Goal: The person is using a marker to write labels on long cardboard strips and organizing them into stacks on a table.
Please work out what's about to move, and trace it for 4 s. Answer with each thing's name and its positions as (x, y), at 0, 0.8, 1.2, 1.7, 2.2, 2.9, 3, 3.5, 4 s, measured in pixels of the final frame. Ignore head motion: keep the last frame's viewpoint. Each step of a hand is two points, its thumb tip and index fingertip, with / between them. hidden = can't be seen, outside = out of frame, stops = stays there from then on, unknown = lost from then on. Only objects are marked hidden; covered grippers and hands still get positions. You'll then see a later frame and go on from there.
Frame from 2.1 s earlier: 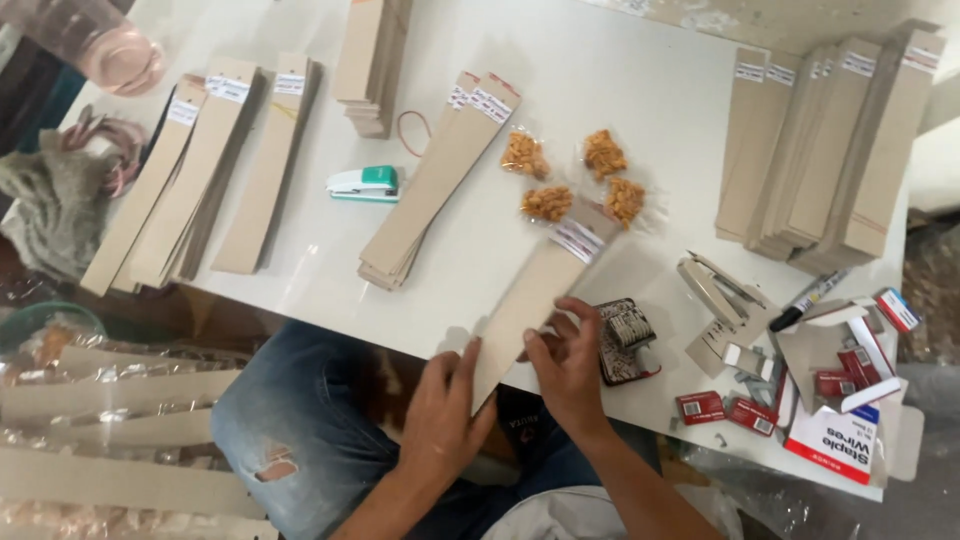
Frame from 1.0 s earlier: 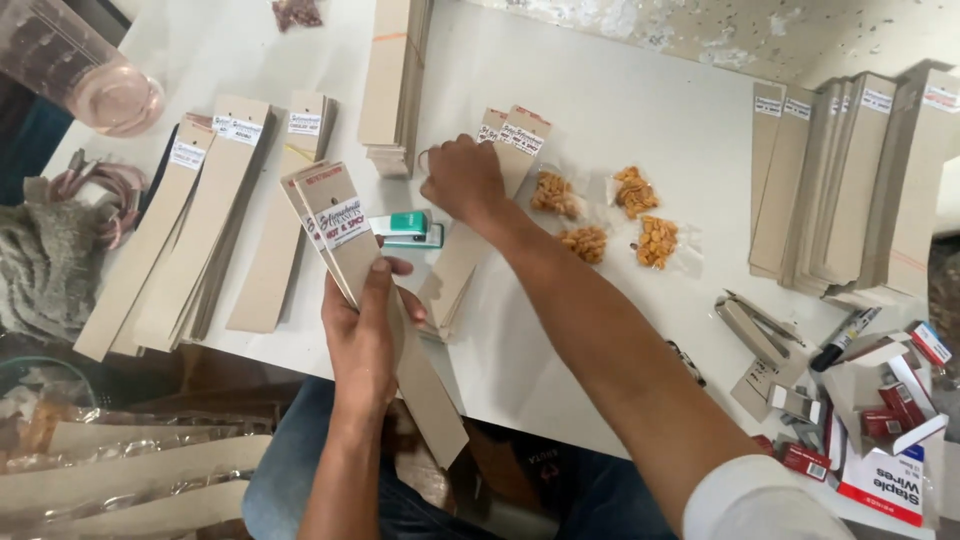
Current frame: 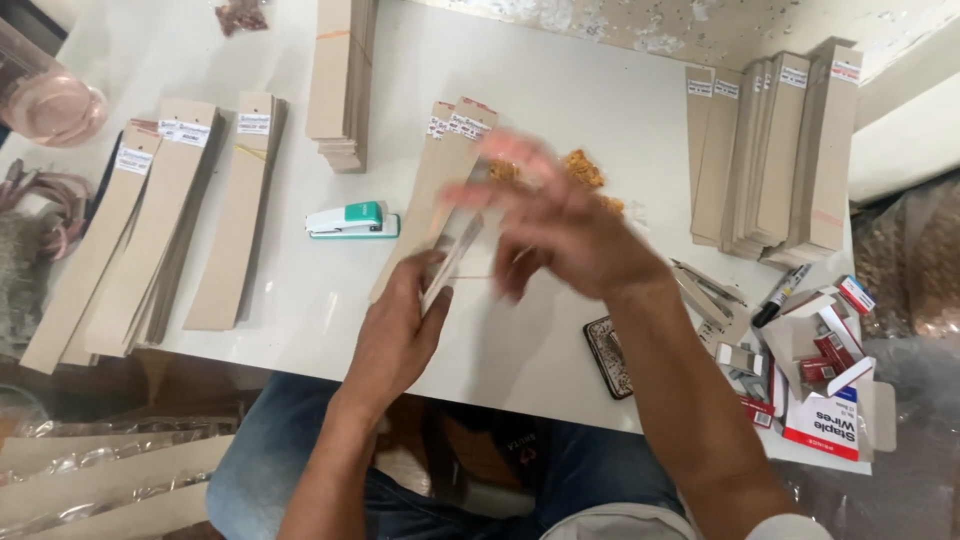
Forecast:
small bundle of labeled cardboard strips: (438, 285) (446, 320) (456, 312) (425, 293) (413, 211) (386, 174) stops
red rubber band: (473, 276) (504, 290) (483, 287) (413, 220) (422, 134) (403, 123) stops
green and white stapler: (353, 222) (353, 222) (353, 222) (353, 222) (336, 229) (286, 235) (298, 238) stops
fanned pile of red-tipped cardboard strips: (435, 187) (435, 187) (435, 187) (435, 187) (435, 187) (435, 187) (480, 192) (455, 175) (429, 172)
left hand: (447, 293)/(440, 261) (466, 318)/(478, 269) (473, 313)/(470, 268) (383, 230)/(395, 211) (323, 240)/(326, 218) (342, 241)/(339, 194) (400, 248)/(399, 203) (427, 245)/(436, 215) (428, 236)/(436, 211)
right hand: (498, 222)/(480, 170) (516, 276)/(495, 218) (560, 250)/(545, 246) (450, 412)/(441, 384) (400, 285)/(411, 263) (510, 387)/(500, 368) (539, 396)/(529, 378) (680, 250)/(686, 244) (687, 217)/(701, 186)

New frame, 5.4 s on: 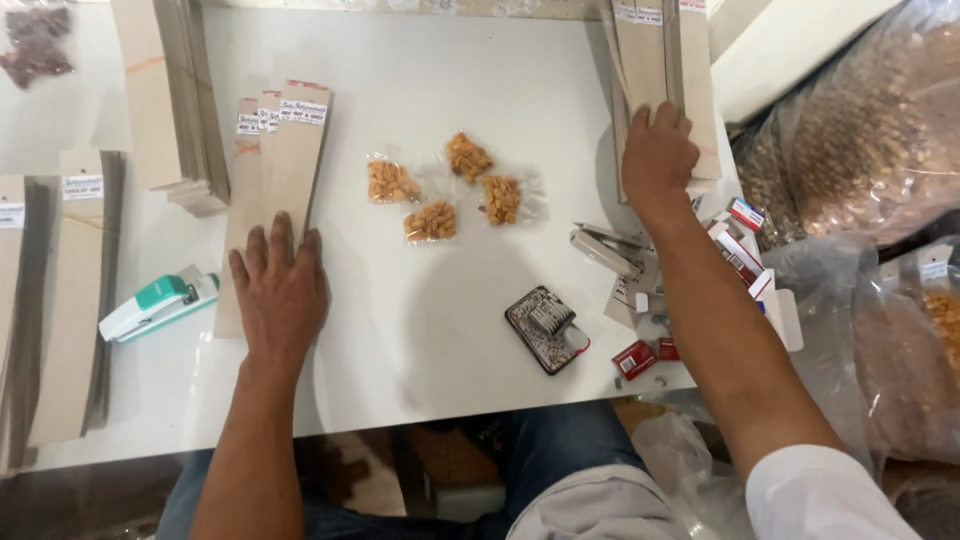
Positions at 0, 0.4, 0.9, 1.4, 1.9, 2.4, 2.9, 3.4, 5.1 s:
thick stack of labeled cardboard strips: (645, 83) (645, 92) (643, 95) (635, 97) (605, 88) (558, 104) (469, 134) (467, 132) (321, 325)
clear packet of orange snacks: (391, 180) (391, 180) (391, 180) (391, 180) (391, 180) (391, 180) (391, 180) (372, 163) hidden
clear packet of orange snacks: (468, 156) (468, 156) (468, 156) (468, 156) (468, 156) (468, 156) (468, 156) (444, 162) (390, 132)
clear packet of orange snacks: (430, 222) (430, 222) (430, 222) (430, 222) (430, 222) (430, 222) (430, 222) (382, 234) hidden
clear packet of orange snacks: (501, 198) (501, 198) (501, 198) (501, 198) (501, 198) (501, 198) (451, 220) (409, 194) hidden
left hand: (315, 267)/(314, 241) (314, 268)/(314, 242) (315, 272)/(313, 245) (315, 274)/(313, 246) (311, 272)/(308, 247) (309, 271)/(307, 250) (480, 251)/(473, 216) (457, 193)/(447, 182) (340, 417)/(268, 369)
right hand: (647, 152)/(651, 110) (644, 157)/(651, 121) (620, 206)/(619, 151) (633, 197)/(607, 164) (573, 134)/(619, 96) (540, 192)/(579, 119) (493, 233)/(510, 157) (493, 236)/(507, 165) (400, 205)/(386, 155)

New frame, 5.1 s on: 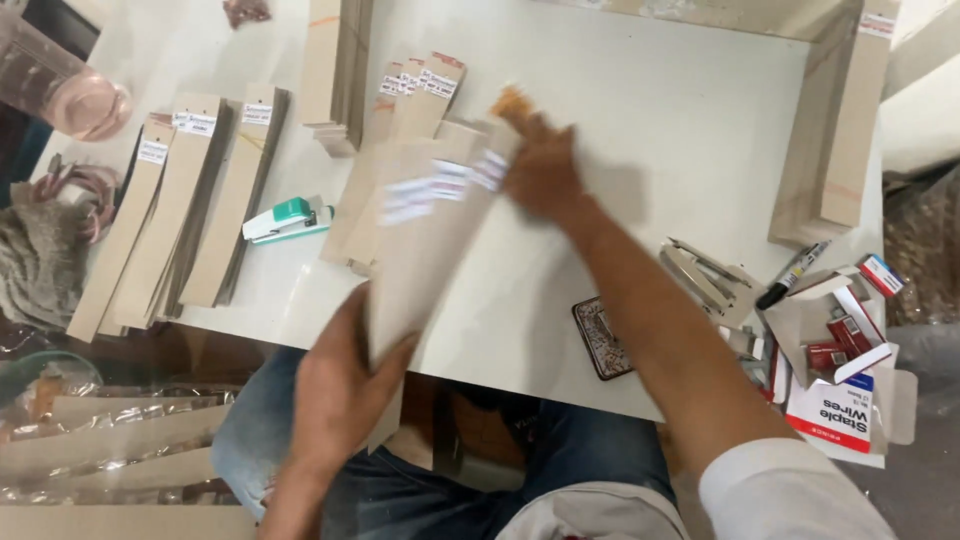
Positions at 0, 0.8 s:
thick stack of labeled cardboard strips: (413, 262) (481, 270)
clear packet of orange snacks: (513, 105) (642, 76)
left hand: (410, 342)/(364, 286) (484, 300)/(457, 253)
right hand: (504, 177)/(503, 127) (573, 197)/(555, 164)

